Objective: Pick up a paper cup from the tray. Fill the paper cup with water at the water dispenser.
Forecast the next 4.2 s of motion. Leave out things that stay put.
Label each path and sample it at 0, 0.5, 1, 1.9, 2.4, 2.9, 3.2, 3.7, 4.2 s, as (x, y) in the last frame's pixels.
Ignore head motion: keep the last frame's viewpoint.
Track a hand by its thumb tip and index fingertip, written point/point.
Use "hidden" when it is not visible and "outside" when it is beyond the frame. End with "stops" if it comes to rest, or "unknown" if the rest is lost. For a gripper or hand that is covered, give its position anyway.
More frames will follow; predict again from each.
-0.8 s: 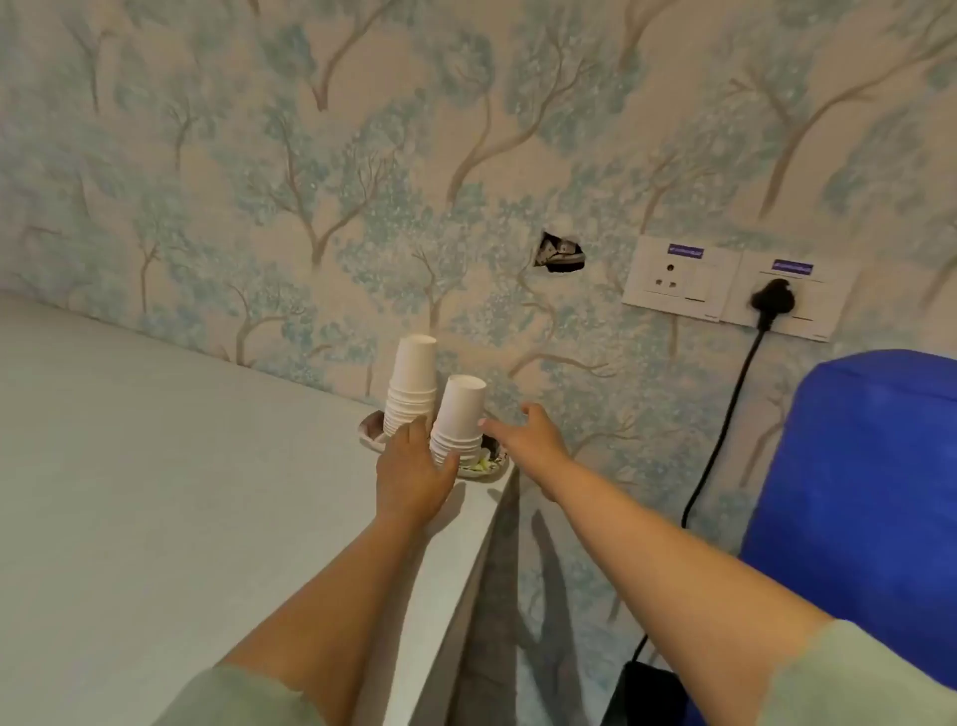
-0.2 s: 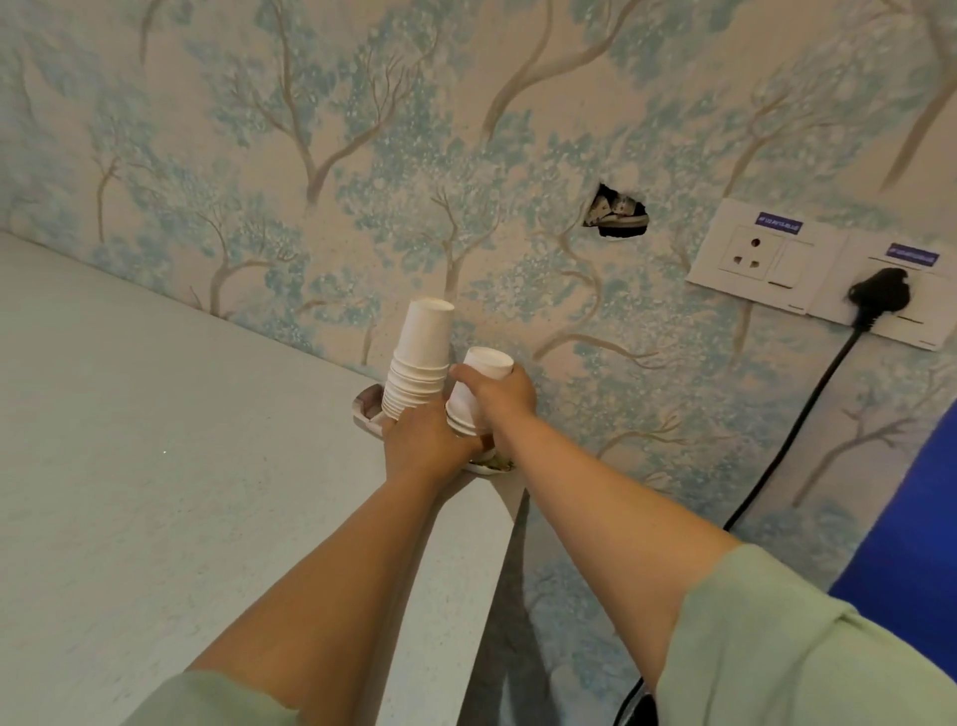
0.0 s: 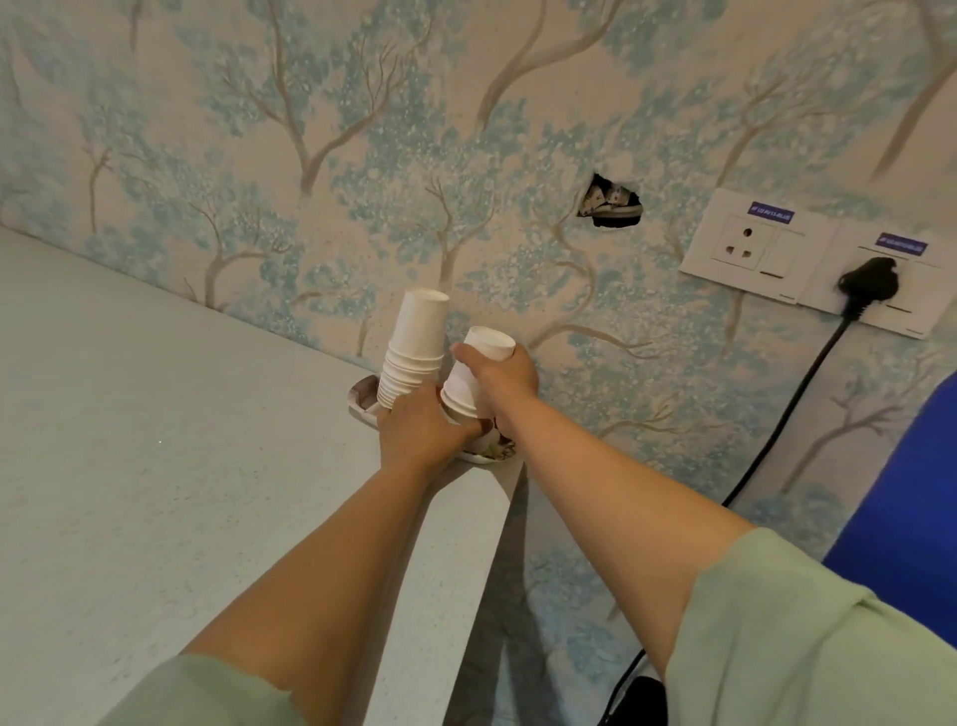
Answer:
white paper cup: (477, 368) (478, 377) (503, 335) (677, 585) outside hidden outside outside outside
left hand: (491, 415)/(464, 401) (484, 420)/(466, 412) (488, 428)/(457, 395) (514, 640)/(409, 531) outside outside outside outside outside
right hand: (450, 344)/(484, 342) (454, 355)/(485, 347) (489, 302)/(517, 307) (730, 573)/(666, 565) outside unknown

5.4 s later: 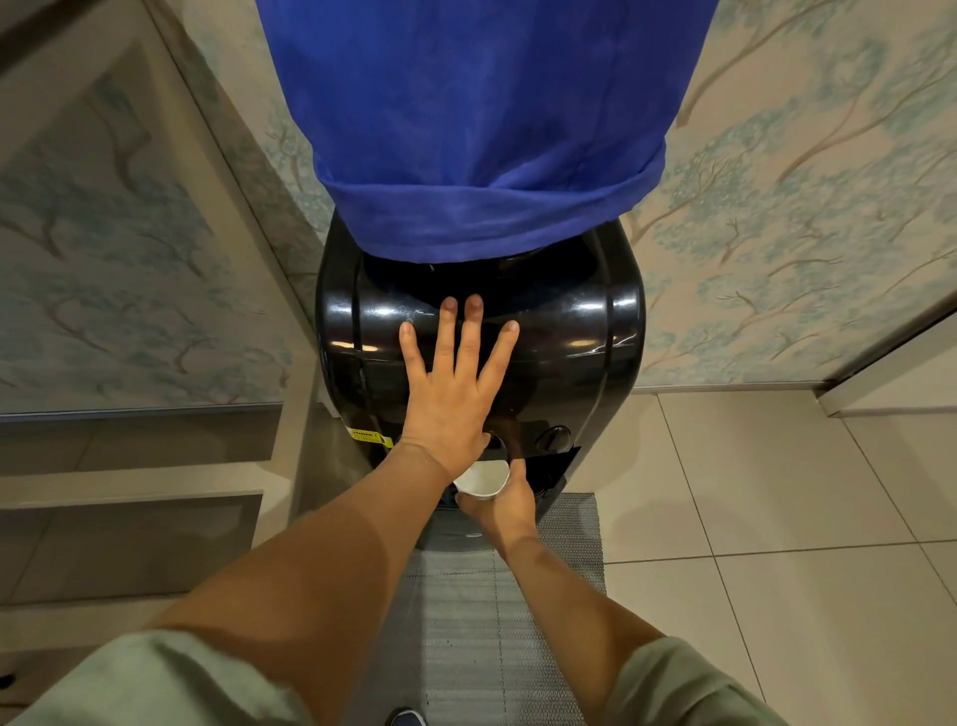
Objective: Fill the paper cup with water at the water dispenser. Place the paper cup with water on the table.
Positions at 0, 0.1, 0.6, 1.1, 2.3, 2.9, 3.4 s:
white paper cup: (481, 484) (481, 485) (503, 513) (522, 519) (42, 523) hidden hidden
left hand: (492, 436)/(497, 309) (492, 436)/(499, 313) (479, 456)/(503, 319) (430, 461)/(473, 364) outside unknown
right hand: (453, 494)/(489, 463) (454, 495)/(489, 471) (475, 534)/(517, 489) (482, 551)/(534, 485) outside/(89, 411) unknown

